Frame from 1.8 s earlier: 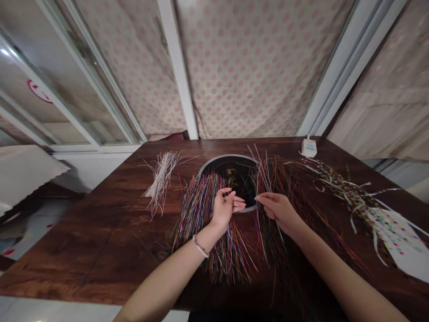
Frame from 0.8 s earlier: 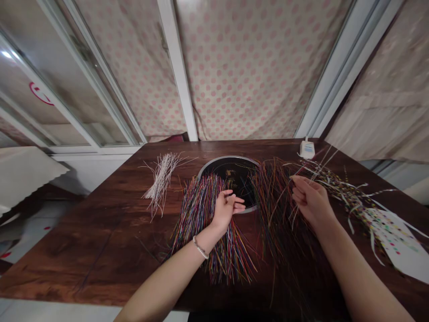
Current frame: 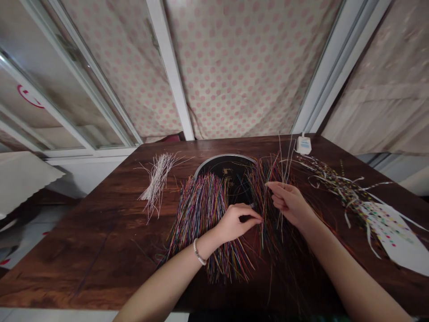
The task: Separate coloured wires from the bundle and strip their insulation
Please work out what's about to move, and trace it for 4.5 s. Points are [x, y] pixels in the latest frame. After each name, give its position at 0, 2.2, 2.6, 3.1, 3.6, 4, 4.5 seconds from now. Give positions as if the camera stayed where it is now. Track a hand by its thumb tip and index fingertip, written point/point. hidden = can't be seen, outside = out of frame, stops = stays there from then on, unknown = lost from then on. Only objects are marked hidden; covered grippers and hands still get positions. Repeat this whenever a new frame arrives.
small bunch of white wires: [284, 176] [271, 180] [264, 181] [259, 181] [249, 183] [238, 189] [248, 183]
right hand: [270, 185]/[270, 189] [259, 196]/[257, 198] [254, 200]/[253, 203] [251, 202]/[249, 206] [248, 210]/[247, 213] [245, 218]/[245, 222] [248, 206]/[246, 210]

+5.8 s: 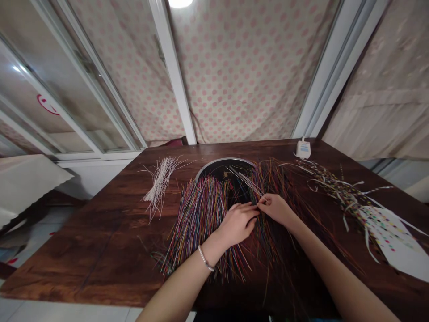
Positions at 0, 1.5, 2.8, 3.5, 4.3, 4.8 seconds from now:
small bunch of white wires: [249, 183] [246, 187] [247, 183] [242, 189] [239, 191] [249, 188]
left hand: [256, 219]/[266, 215] [245, 214]/[250, 205] [239, 213]/[247, 200] [239, 207]/[244, 197] [240, 206]/[242, 198] [244, 199]/[247, 198]
right hand: [258, 205]/[261, 207] [253, 209]/[257, 217] [252, 204]/[254, 211] [252, 208]/[254, 208] [250, 206]/[251, 201] [247, 200]/[250, 205]

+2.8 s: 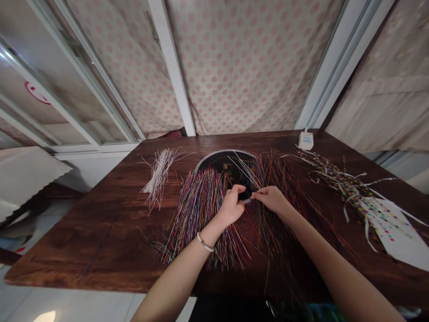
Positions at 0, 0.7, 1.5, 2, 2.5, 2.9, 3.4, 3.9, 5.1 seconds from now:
small bunch of white wires: [247, 174] [242, 181] [239, 183] [249, 179] [242, 175] [237, 179] [245, 173] [272, 168] [266, 166]
dark blue wire: hidden hidden hidden hidden hidden hidden hidden [232, 185] [101, 232]
left hand: [240, 204]/[247, 192] [239, 199]/[244, 188] [240, 198]/[243, 189] [245, 191]/[247, 190] [244, 188]/[250, 189] [246, 190]/[248, 190] [242, 187]/[244, 188] [218, 172]/[220, 173] [101, 225]/[100, 227]
right hand: [252, 195]/[254, 202] [252, 199]/[254, 199] [250, 197]/[251, 193] [247, 191]/[251, 196] [241, 199]/[243, 203] [242, 201]/[244, 205] [243, 190]/[245, 193] [268, 176]/[267, 180] [264, 180]/[262, 182]

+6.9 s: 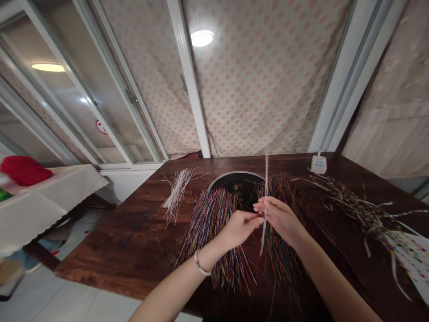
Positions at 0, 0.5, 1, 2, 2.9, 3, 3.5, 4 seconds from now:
small bunch of white wires: [266, 199] [195, 178] [177, 185] hidden hidden hidden hidden hidden
left hand: [264, 221]/[265, 227] [196, 186]/[197, 192] [178, 192]/[175, 194] [227, 225]/[236, 213] [229, 225]/[237, 223] [229, 225]/[235, 224] [227, 226]/[232, 225] [226, 227]/[238, 223]
right hand: [266, 202]/[260, 202] [266, 200]/[264, 197] [263, 204]/[263, 203] [251, 225]/[242, 224] [253, 226]/[252, 225] [254, 224]/[254, 224] [254, 223]/[254, 222] [256, 217]/[256, 218]

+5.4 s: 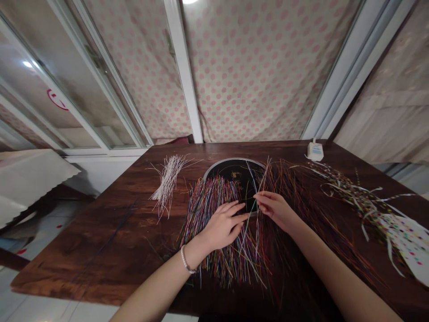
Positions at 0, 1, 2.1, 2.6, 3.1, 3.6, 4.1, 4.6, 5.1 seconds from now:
pale blue and green wires: [253, 182] [260, 187] [246, 193] stops
orange wire: [263, 182] [276, 173] [272, 181] [271, 181] [271, 182] [268, 179] [267, 179] [266, 178] [272, 183]
left hand: [241, 226]/[253, 216] [274, 217]/[275, 217] [248, 208]/[252, 219] [250, 209]/[254, 217] stops
right hand: [257, 198]/[255, 199] [259, 196]/[260, 200] [255, 205]/[249, 202] [255, 205]/[249, 204] [256, 203]/[250, 204] [258, 201]/[251, 200] [258, 202]/[251, 201] [256, 204]/[250, 201] [255, 207]/[250, 207]

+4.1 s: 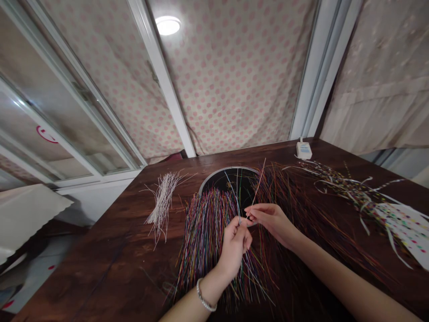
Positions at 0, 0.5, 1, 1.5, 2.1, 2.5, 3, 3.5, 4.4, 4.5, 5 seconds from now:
pale blue and green wires: [238, 204] [238, 204] [237, 203] [235, 203] [239, 202] [244, 204] [253, 213] [259, 218] [252, 211] [247, 210] [235, 205]
orange wire: [258, 186] [257, 185] [263, 190] [265, 190] [262, 192] [265, 192] [271, 188] [271, 187] [277, 190] [282, 196] [263, 200]
left hand: [246, 220]/[251, 227] [247, 220]/[252, 226] [247, 221]/[252, 229] [246, 221]/[250, 232] [247, 222]/[253, 231] [251, 223]/[257, 229] [255, 235]/[255, 236] [259, 241]/[258, 246] [258, 231]/[259, 237] [255, 227]/[257, 233] [251, 225]/[253, 237]
right hand: [252, 212]/[246, 211] [251, 214]/[245, 211] [250, 217]/[246, 218] [250, 217]/[245, 217] [255, 209]/[252, 210] [261, 202]/[260, 205] [266, 204]/[262, 203] [268, 203]/[265, 204] [263, 206]/[259, 198] [258, 210]/[254, 207] [246, 218]/[248, 226]

